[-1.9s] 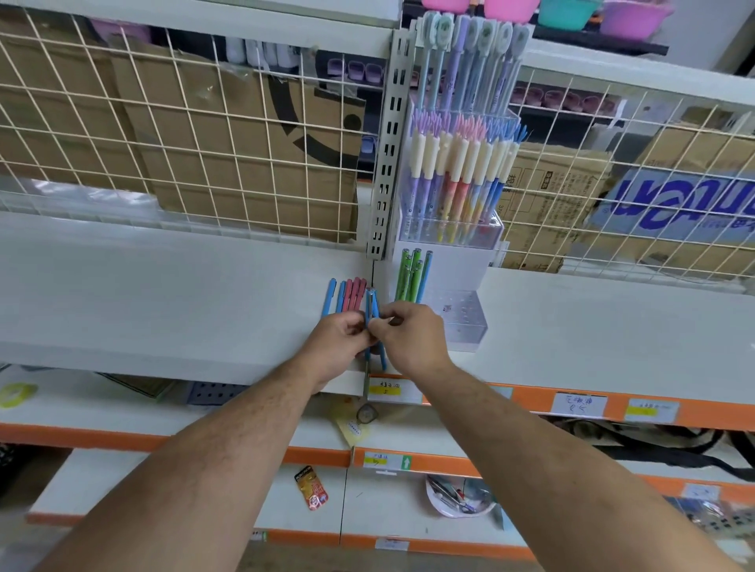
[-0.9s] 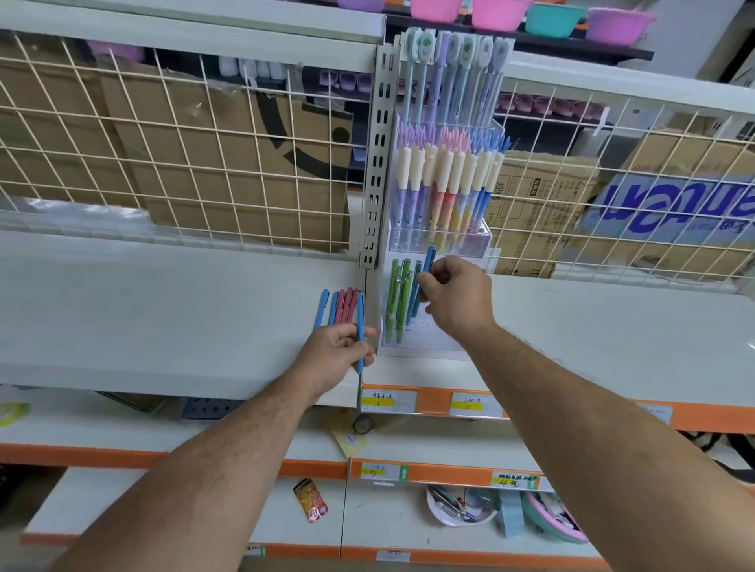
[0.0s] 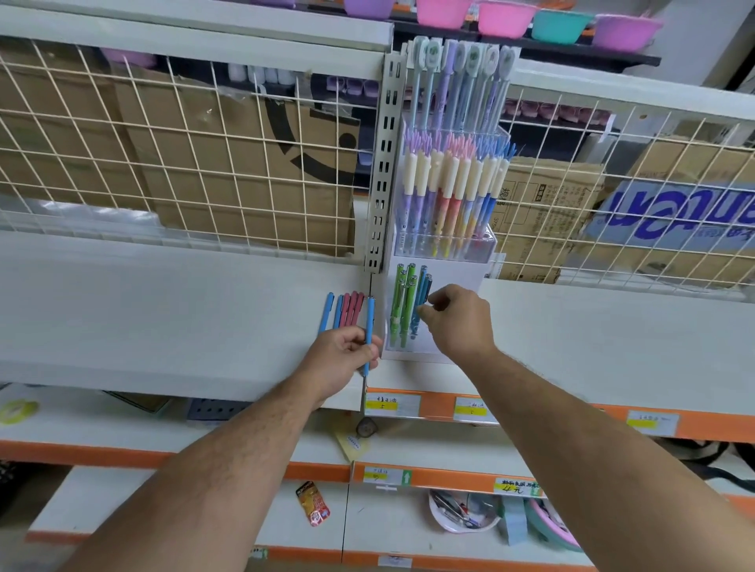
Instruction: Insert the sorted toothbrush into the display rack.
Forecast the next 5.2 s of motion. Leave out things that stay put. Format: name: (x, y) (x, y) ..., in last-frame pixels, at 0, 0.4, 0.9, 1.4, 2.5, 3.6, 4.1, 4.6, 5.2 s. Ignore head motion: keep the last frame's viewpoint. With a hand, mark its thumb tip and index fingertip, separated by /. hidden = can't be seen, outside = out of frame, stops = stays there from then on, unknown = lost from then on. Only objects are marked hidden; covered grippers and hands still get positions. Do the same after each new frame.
blue pen-like toothbrush: (369, 335) (384, 342) (449, 282) (425, 313) stops
blue pen-like toothbrush: (326, 314) (326, 314) (326, 314) (326, 314) (326, 314) (314, 299) (310, 293) (296, 300) (348, 315)
blue pen-like toothbrush: (337, 313) (337, 313) (337, 313) (337, 313) (337, 313) (318, 311) (309, 295) (293, 304) (341, 330)
left hand: (375, 349)/(380, 345) (385, 363)/(393, 356) (350, 363)/(355, 362) (349, 361)/(357, 356) (326, 345)/(327, 347) (326, 328)/(330, 324) (314, 319)/(314, 310) (287, 328)/(285, 324) (352, 341)/(346, 330)
right hand: (424, 304)/(430, 304) (377, 340)/(385, 348) (447, 271)/(458, 288) (422, 305)/(431, 317) (377, 352)/(382, 356) (335, 334)/(337, 337) (341, 328)/(342, 332) (337, 336)/(337, 343) (352, 317)/(349, 327)

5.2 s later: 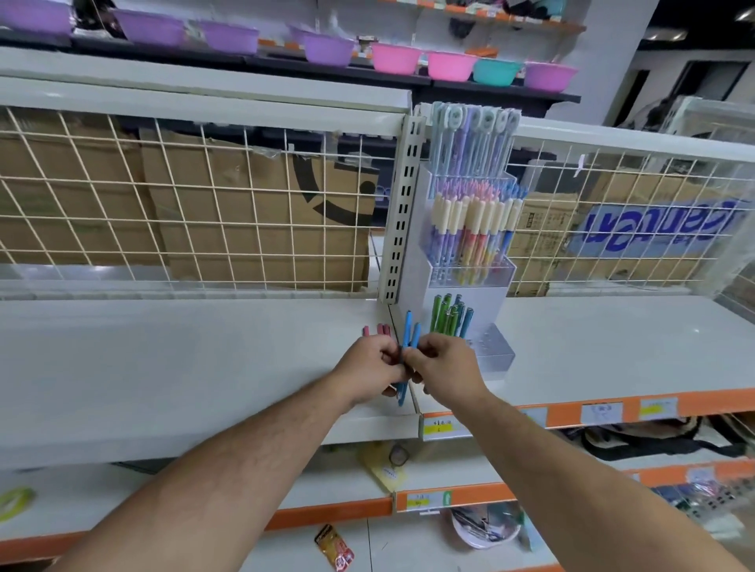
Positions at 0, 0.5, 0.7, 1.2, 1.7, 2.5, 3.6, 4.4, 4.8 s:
blue pen-like toothbrush: (406, 348) (442, 359) (447, 364) (446, 367) (447, 368) (461, 375) (468, 329) stops
blue pen-like toothbrush: (409, 363) (482, 366) (502, 355) (493, 301) (466, 321) stops
left hand: (407, 372)/(402, 362) (444, 376)/(447, 366) (449, 377)/(451, 368) (447, 382)/(451, 372) (447, 383)/(454, 374) (456, 392)/(461, 384) (413, 393)/(415, 394) (418, 396)/(416, 394) (410, 392)/(407, 394)
right hand: (407, 350)/(406, 359) (468, 352)/(481, 364) (491, 343)/(496, 350) (486, 291)/(489, 299) (463, 317)/(468, 326) (457, 368)/(471, 375) (467, 322)/(471, 326) (471, 349)/(483, 354) (445, 391)/(454, 393)

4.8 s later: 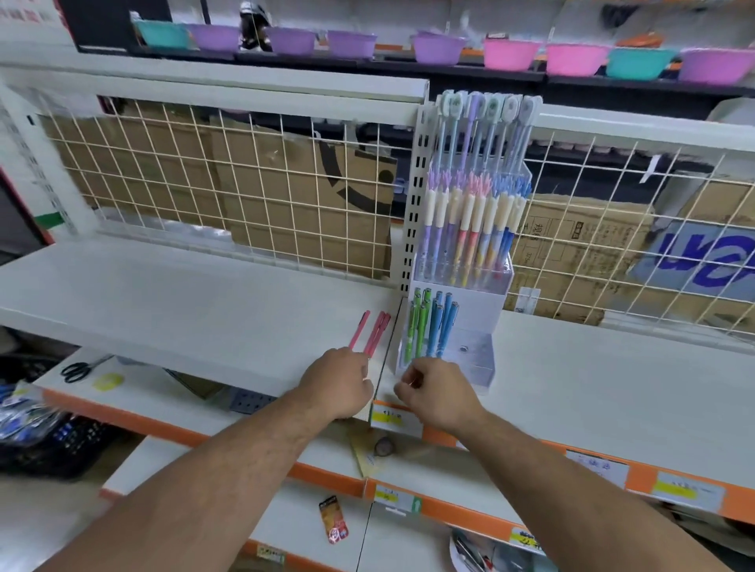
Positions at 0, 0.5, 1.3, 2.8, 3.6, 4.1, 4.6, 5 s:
pink pen-like toothbrush: (357, 330) (354, 317) (353, 317) (358, 356) (428, 373) (418, 369) stops
pink pen-like toothbrush: (374, 334) (374, 334) (364, 323) (377, 355) (435, 375) stops
pink pen-like toothbrush: (379, 335) (379, 335) (364, 324) (373, 337) (481, 359) (485, 310) (462, 308) (459, 307)
left hand: (369, 375)/(365, 376) (360, 344)/(371, 336) (331, 333)/(335, 326) (369, 365)/(380, 356) (441, 395)/(444, 392) (443, 387)/(442, 391) stops
right hand: (398, 382)/(405, 386) (369, 365)/(373, 370) (363, 356)/(366, 362) (373, 348)/(372, 350) (478, 353)/(483, 358) (485, 304)/(487, 308) (463, 302)/(463, 305) (462, 303)/(463, 309)

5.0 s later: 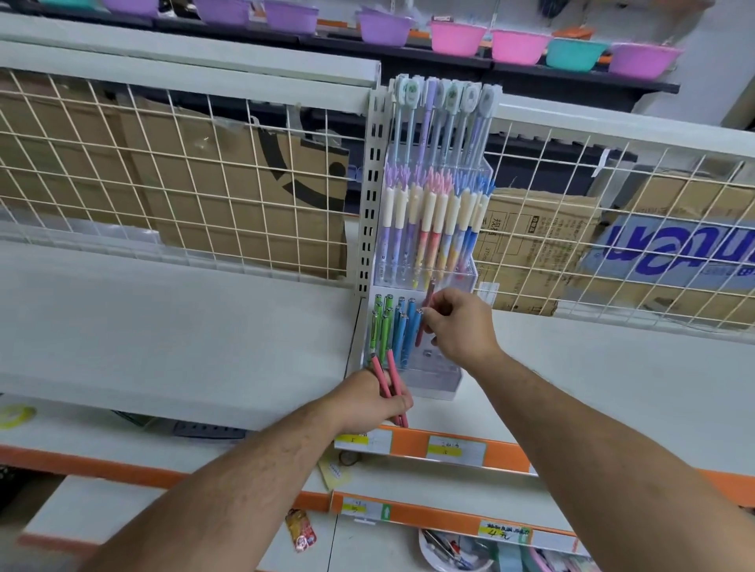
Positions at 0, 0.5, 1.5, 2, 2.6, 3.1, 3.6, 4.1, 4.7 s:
pink pen-like toothbrush: (382, 381) (381, 379) (388, 366) (383, 376) (395, 373) (396, 371) (418, 370) (436, 356) (439, 361)
pink pen-like toothbrush: (398, 387) (399, 386) (457, 334) (432, 327) (427, 335) (420, 340) stops
pink pen-like toothbrush: (423, 314) (422, 328) stops
left hand: (412, 396)/(409, 402) (411, 393)/(408, 399) (408, 370)/(394, 402) (385, 396)/(385, 408) (393, 392)/(387, 401) (395, 390)/(390, 398) (414, 399)/(418, 404) (405, 408)/(391, 402) (384, 386)/(388, 391)
right hand: (426, 308)/(427, 314) (422, 327)/(423, 330) (451, 316)/(453, 322) (431, 310)/(431, 316) (426, 326)/(429, 333) (427, 341)/(429, 337) (414, 377)/(420, 382) (436, 359)/(440, 364) (458, 347)/(459, 351)

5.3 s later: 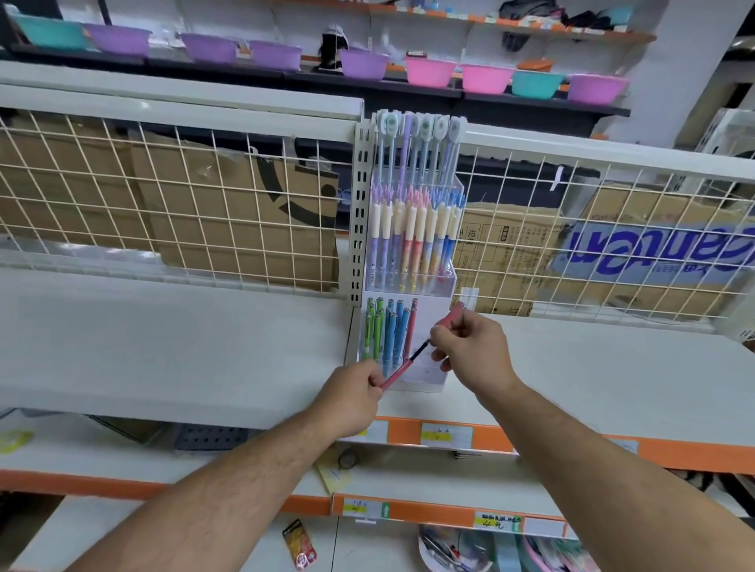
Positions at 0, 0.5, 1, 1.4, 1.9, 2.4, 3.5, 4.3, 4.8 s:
pink pen-like toothbrush: (419, 351) (416, 350) (410, 350) (404, 356) (402, 360) (402, 364) (415, 352) (421, 325) (411, 343)
left hand: (375, 385)/(380, 388) (372, 385)/(377, 385) (375, 383)/(381, 382) (378, 381)/(382, 380) (393, 400)/(384, 390) (393, 404)/(385, 392) (405, 383)/(406, 384) (372, 391)/(365, 392) (374, 390)/(368, 384)
right hand: (438, 333)/(438, 337) (435, 332)/(432, 333) (421, 338)/(422, 341) (408, 345)/(407, 343) (407, 335)/(425, 350) (402, 355)/(413, 359) (407, 356)/(414, 360) (419, 317)/(423, 327) (410, 338)/(414, 346)

